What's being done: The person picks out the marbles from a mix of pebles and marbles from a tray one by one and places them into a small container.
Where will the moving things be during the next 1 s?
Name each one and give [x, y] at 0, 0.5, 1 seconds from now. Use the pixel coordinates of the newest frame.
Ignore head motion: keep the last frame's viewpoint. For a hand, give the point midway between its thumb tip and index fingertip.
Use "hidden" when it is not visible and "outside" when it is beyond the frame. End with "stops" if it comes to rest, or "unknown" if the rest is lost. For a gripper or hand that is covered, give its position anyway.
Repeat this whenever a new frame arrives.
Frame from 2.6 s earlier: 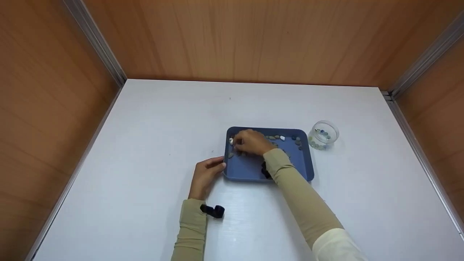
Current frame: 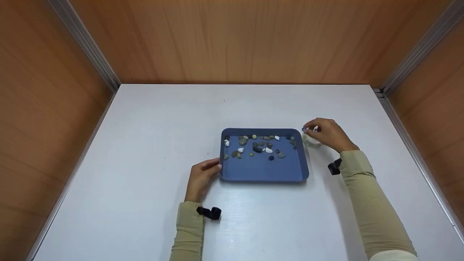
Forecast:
small blue glass marble: [304, 130] [316, 129] [321, 131]
right hand: [301, 131] [313, 130] [319, 132]

